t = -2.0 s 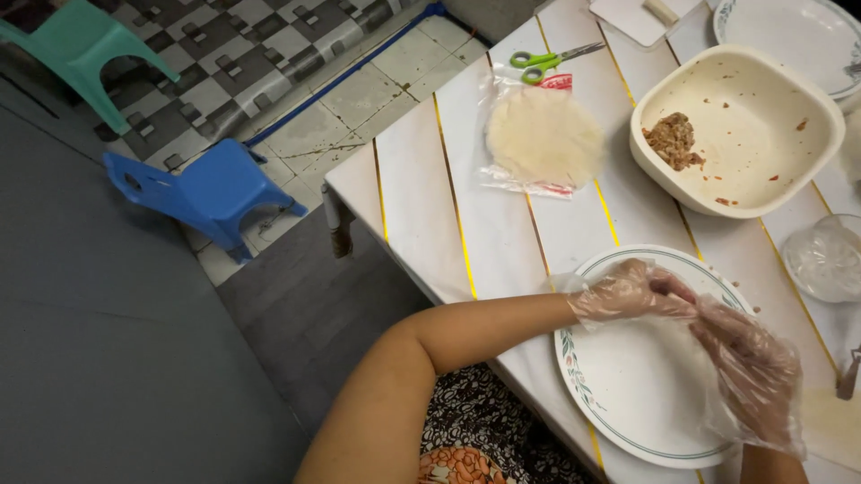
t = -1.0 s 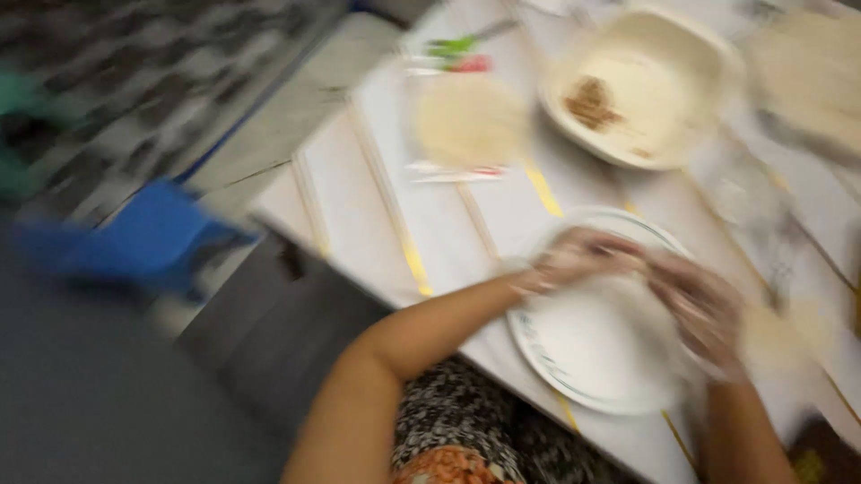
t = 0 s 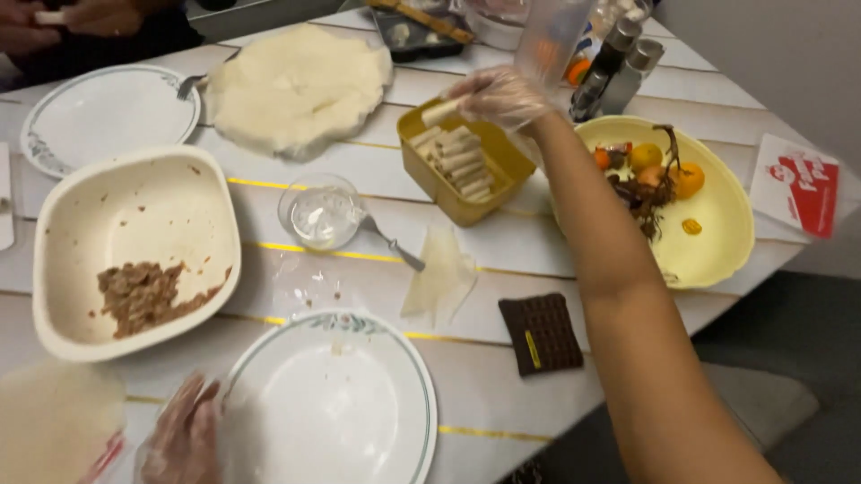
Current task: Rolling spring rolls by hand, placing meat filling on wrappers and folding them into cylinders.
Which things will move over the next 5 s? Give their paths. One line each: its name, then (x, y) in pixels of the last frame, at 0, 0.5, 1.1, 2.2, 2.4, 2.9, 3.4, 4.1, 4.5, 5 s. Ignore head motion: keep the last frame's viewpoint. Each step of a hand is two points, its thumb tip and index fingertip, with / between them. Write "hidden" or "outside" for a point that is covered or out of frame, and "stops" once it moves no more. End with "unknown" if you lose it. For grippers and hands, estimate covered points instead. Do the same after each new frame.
rolled spring roll: (441, 112) (426, 132) hidden hidden hidden hidden hidden hidden hidden hidden
thin round spring roll wrapper: (299, 86) (299, 86) (299, 86) (332, 57) (332, 76) (326, 354) (316, 392) (339, 399) stops
left hand: (206, 404)/(199, 383) (208, 416)/(207, 391) (229, 386)/(220, 355) (226, 382)/(226, 355) (235, 386)/(234, 352) (274, 362)/(234, 315) outside/(282, 417) (74, 378)/(73, 351) (66, 368)/(50, 344) (62, 374)/(46, 356)
right hand: (463, 108)/(450, 97) (444, 122)/(429, 123) (336, 34)/(339, 58) (346, 11)/(348, 15) (350, 26)/(358, 29) (304, 299)/(289, 266) (376, 336)/(347, 335) (177, 280)/(186, 252) (201, 268)/(213, 258) (227, 257)/(216, 262)

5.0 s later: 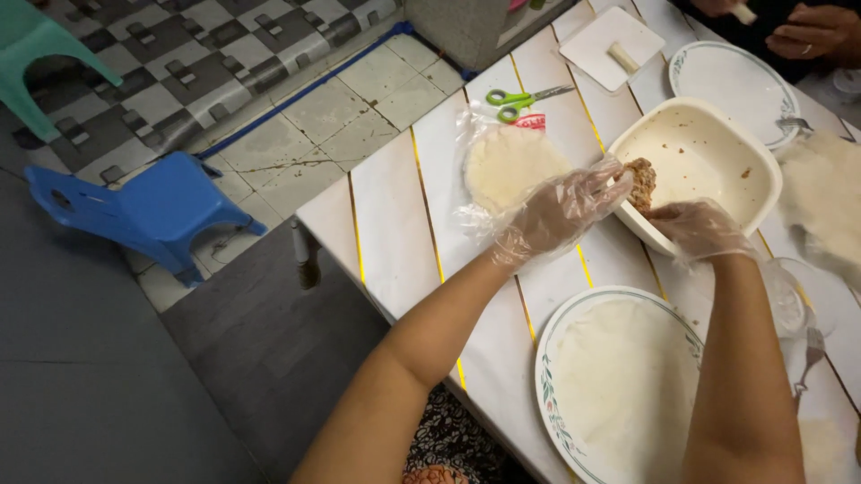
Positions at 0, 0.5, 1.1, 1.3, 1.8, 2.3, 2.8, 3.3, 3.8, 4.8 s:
left hand: (598, 187)/(629, 178) (603, 192)/(631, 180) (608, 202)/(638, 183) (597, 203)/(635, 181) (601, 198)/(631, 180) (604, 196)/(626, 176) (603, 195)/(628, 175) (605, 194)/(629, 176) (604, 195)/(627, 176) (597, 187)/(626, 175)
right hand: (662, 229)/(643, 220) (658, 224)/(663, 235) (686, 189)/(682, 190) (675, 206)/(669, 195) (673, 215)/(668, 210) (667, 204)/(669, 210) (681, 200)/(682, 203) (693, 208)/(673, 187) (655, 212)/(666, 220) (680, 210)/(676, 212)

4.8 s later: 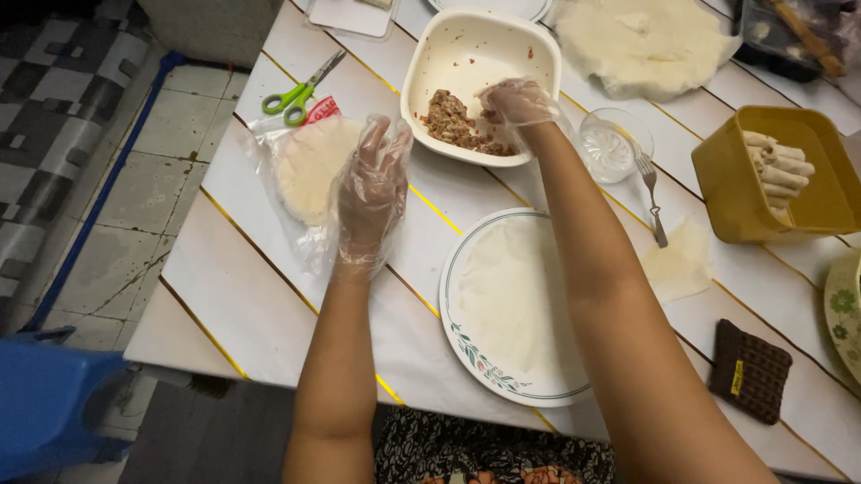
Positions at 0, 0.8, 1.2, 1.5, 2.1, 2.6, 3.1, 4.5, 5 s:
right hand: (497, 115)/(495, 118) (484, 126)/(486, 117) (513, 113)/(494, 93) (503, 148)/(491, 132) (494, 138)/(478, 122) (488, 128)/(481, 127) (487, 118)/(481, 113) (481, 110)/(481, 111) (475, 122)/(480, 118)

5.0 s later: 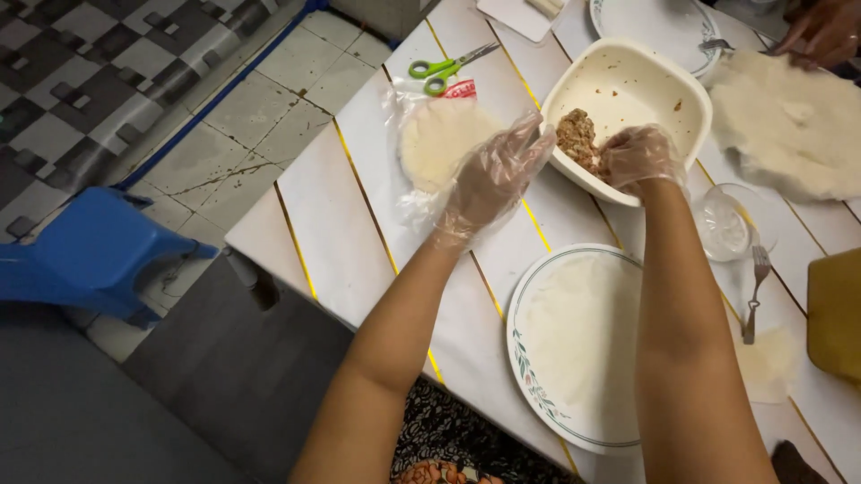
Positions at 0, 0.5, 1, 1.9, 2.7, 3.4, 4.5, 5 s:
right hand: (601, 153)/(607, 150) (618, 144)/(617, 146) (605, 144)/(606, 152) (598, 144)/(603, 147) (605, 178)/(608, 163) (622, 140)/(613, 129) (609, 167)/(601, 150) (618, 168)/(604, 157)

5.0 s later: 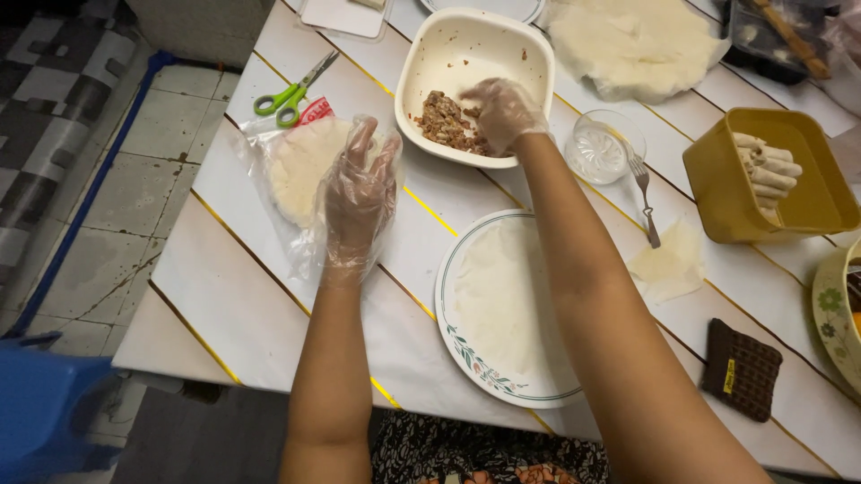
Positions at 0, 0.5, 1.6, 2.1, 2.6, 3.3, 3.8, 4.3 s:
right hand: (490, 131)/(476, 125) (484, 140)/(479, 119) (487, 129)/(471, 104) (491, 98)/(484, 86) (489, 131)/(487, 126) (477, 90)/(478, 98) (486, 138)/(472, 121) (483, 133)/(477, 124)

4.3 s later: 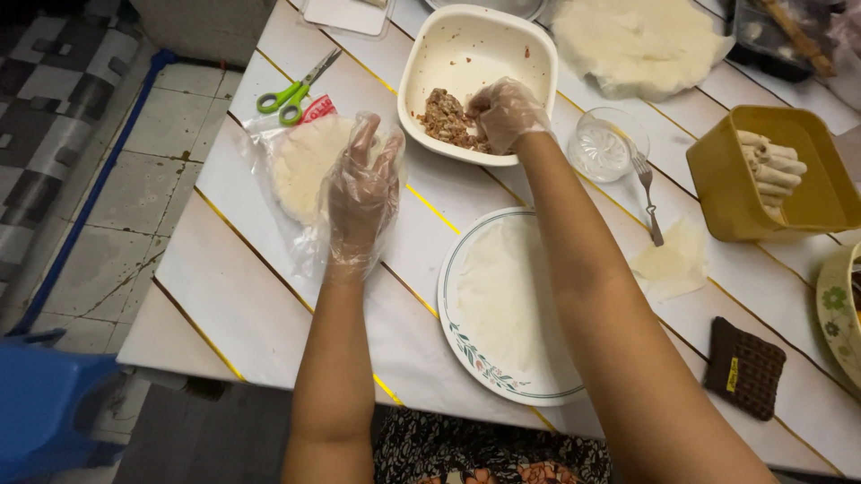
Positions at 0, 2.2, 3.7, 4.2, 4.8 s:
left hand: (385, 152)/(397, 136) (418, 156)/(427, 144) (429, 167)/(440, 146) (448, 179)/(460, 153) (510, 261)/(501, 239)

